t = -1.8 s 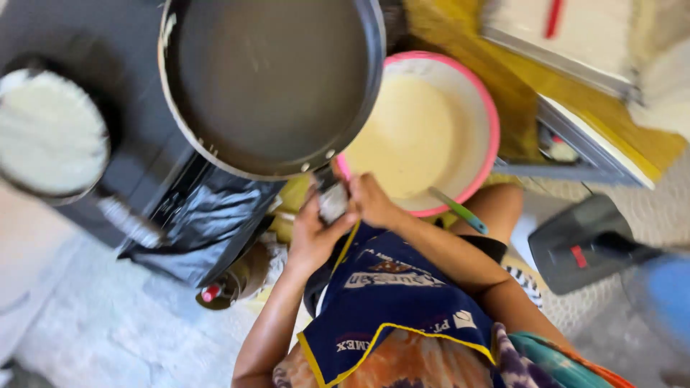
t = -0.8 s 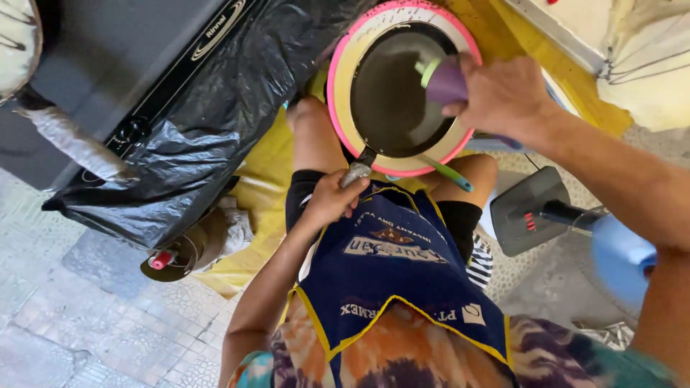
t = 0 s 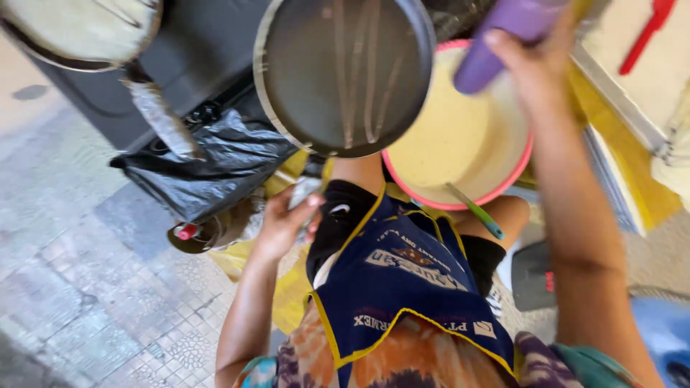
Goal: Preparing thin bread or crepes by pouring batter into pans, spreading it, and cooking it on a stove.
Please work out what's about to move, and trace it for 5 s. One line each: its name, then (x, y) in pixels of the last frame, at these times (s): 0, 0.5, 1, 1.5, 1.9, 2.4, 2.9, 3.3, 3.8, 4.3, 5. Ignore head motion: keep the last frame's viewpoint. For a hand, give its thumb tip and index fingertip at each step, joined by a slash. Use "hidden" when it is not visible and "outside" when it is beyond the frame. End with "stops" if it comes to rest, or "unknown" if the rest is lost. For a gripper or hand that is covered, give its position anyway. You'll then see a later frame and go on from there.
black frying pan with wrapped handle: (345, 67) (331, 76) (517, 132) (498, 138) (479, 134) (497, 118) (488, 95) (497, 61) (524, 152) (550, 156) (540, 102)
purple squeeze bottle with green cap: (507, 34) (386, 4) stops
ladle with green handle: (468, 204) (468, 204) (468, 204) (469, 199) (513, 182) (527, 173) (575, 128) (571, 144) (557, 159) (609, 160) (563, 179)
left hand: (320, 198)/(318, 205) (283, 219)/(288, 224) (384, 202)/(373, 209) (388, 199)/(372, 204) (384, 178)/(360, 176) (418, 150)/(397, 166) (411, 137)/(405, 160) (433, 157)/(431, 165) (461, 170)/(442, 183) (450, 213)/(445, 217) (451, 161)/(437, 165)
right hand: (491, 35)/outside (421, 67)/(426, 48) (514, 285)/(519, 284) (492, 218)/(492, 216) (535, 210)/(532, 207) (569, 233)/(575, 206) (596, 197)/(613, 173) (608, 224)/(614, 199) (570, 229)/(593, 207) (618, 248)/(641, 219) (574, 243)/(588, 226)

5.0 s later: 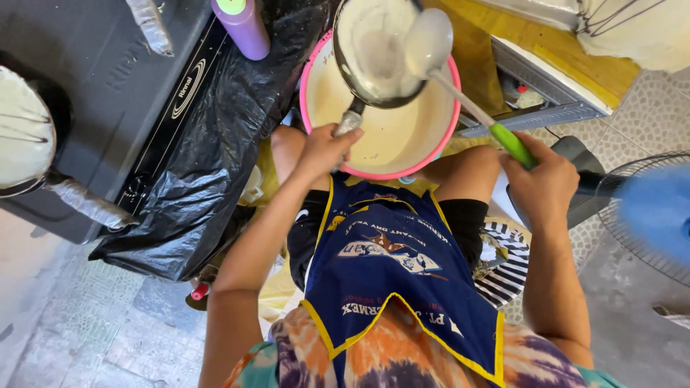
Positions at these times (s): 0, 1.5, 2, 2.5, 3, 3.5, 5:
black frying pan with wrapped handle: (383, 48) (211, 11) outside (40, 155) stops
black frying pan with wrapped handle: (15, 131) outside (173, 30) (660, 52) (647, 33) outside outside
ladle with green handle: (468, 102) (435, 163) stops
thin crepe with chocolate lines: (15, 131) outside (168, 31) (661, 52) outside (658, 8) outside
left hand: (359, 133)/(351, 142) (196, 154)/(208, 156) (86, 187)/(114, 185) (189, 222)/(219, 222) (253, 178)/(271, 191) (350, 142)/(353, 144) (625, 16)/outside
right hand: (504, 157)/(513, 135) outside/(20, 205) (306, 134)/(297, 138) (557, 144)/(573, 141) (572, 124)/(618, 100) (633, 54)/(675, 37) outside

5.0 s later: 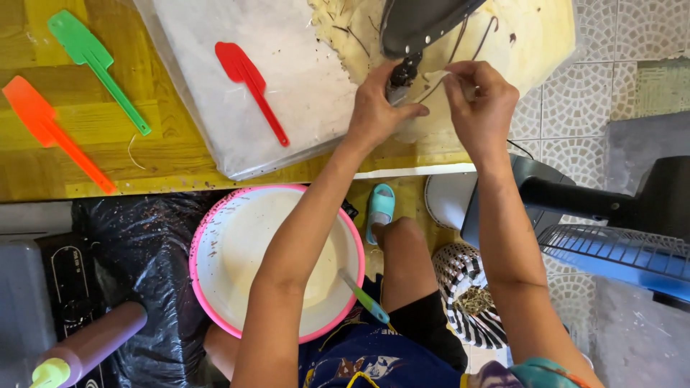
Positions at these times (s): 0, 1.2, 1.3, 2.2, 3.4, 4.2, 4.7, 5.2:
black frying pan with wrapped handle: (426, 16) (398, 6) (326, 48) outside outside (188, 356) (398, 331) (275, 330)
purple squeeze bottle with green cap: (92, 345) (92, 345) (92, 345) (122, 315) (153, 327) (99, 358) stops
thin crepe with chocolate lines: (469, 54) (456, 64) (456, 64) hidden hidden hidden hidden hidden
left hand: (428, 111)/(405, 62) (407, 90)/(388, 64) (363, 158)/(334, 139) outside outside outside outside outside
right hand: (451, 76)/(449, 74) (474, 107)/(474, 97) (438, 157)/(433, 148) (106, 310)/(103, 292) (158, 336)/(133, 306) (430, 298)/(438, 300) (467, 302)/(471, 302) (500, 298)/(503, 291)

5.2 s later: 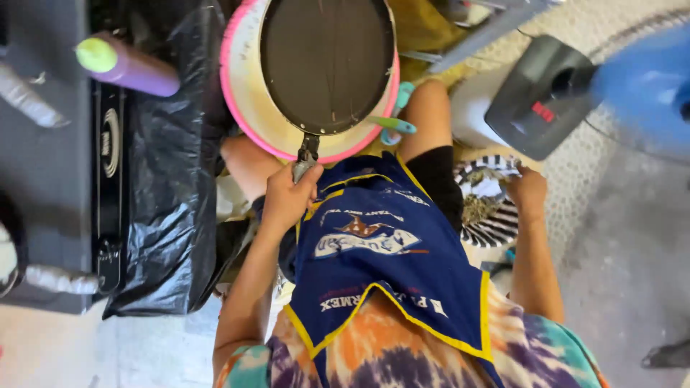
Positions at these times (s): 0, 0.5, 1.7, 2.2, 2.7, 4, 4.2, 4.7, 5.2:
black frying pan with wrapped handle: (327, 59) (279, 83) (257, 42) (259, 2) (336, 58) (329, 62) (324, 50) (298, 14) outside
black frying pan with wrapped handle: (11, 84) (11, 84) (11, 84) (11, 84) (11, 84) (11, 84) (11, 84) outside outside
ladle with green handle: (386, 123) (379, 101) (314, 17) (308, 49) (359, 41) (370, 120) (370, 120) (379, 120) (388, 119)
left hand: (319, 164)/(313, 187) (271, 175)/(263, 190) (249, 129)/(264, 149) (291, 113)/(301, 128) (314, 130)/(307, 150) (262, 158)/(265, 160) (270, 151)/(270, 152) (285, 146)/(284, 155) outside/(15, 55)
right hand: (512, 169)/(517, 163) (403, 104)/(402, 108) (393, 52)/(370, 22) (394, 82)/(370, 59) (415, 84)/(415, 53) (388, 127)/(390, 121) (378, 124)/(386, 107) outside/(14, 88) outside

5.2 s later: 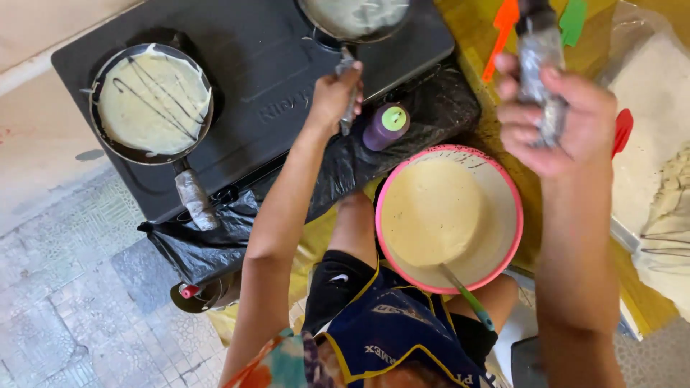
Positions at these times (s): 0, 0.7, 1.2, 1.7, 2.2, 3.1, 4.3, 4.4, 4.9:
black frying pan with wrapped handle: (354, 11) outside stops
black frying pan with wrapped handle: (535, 16) outside (675, 173) (558, 142) (418, 105) (457, 254) (266, 166) (313, 164) (448, 228)
purple squeeze bottle with green cap: (386, 126) (386, 126) (386, 126) (386, 126) (426, 176) (511, 283) (367, 141) stops
ladle with green handle: (464, 293) (464, 293) (464, 293) (464, 293) (464, 293) (464, 293) (464, 293) (468, 291) (492, 277)
left hand: (361, 64)/(361, 88) (300, 86)/(308, 116) (345, 203)/(339, 229) (400, 259)/(387, 269) (458, 252)/(452, 221) (408, 301)/(395, 302) (296, 298)/(299, 306) (315, 299)/(320, 294) (391, 274)/(371, 280)
right hand: (536, 88)/(497, 66) outside unknown

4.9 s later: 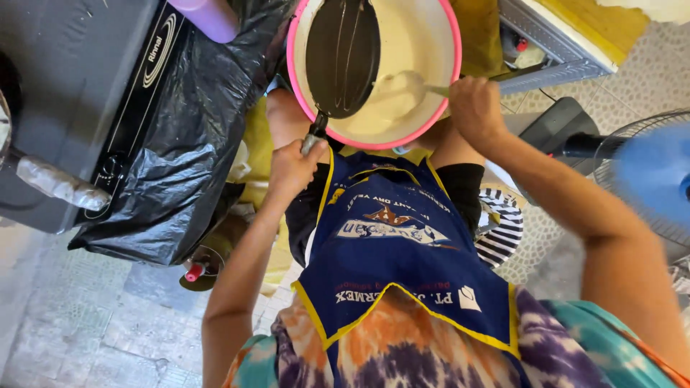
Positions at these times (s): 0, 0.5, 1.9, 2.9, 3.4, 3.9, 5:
black frying pan with wrapped handle: (3, 124) (3, 124) (3, 124) (3, 124) (3, 124) (3, 124) (5, 30)
black frying pan with wrapped handle: (343, 54) (340, 32) (396, 55) (438, 39) (357, 26) (383, 58) outside
ladle with green handle: (433, 91) (442, 79) (451, 42) (473, 21) (475, 64) (406, 129) hidden
left hand: (323, 143)/(309, 162) (312, 109)/(300, 125) (369, 97)/(365, 123) (397, 154)/(391, 164) (339, 126)/(319, 136) (320, 136)/(316, 139) (61, 159)/(93, 166)
right hand: (465, 103)/(464, 99) (510, 104)/(511, 78) (504, 106)/(512, 73) (542, 98)/(537, 57) (515, 111)/(516, 89) (428, 143)/(427, 130) outside

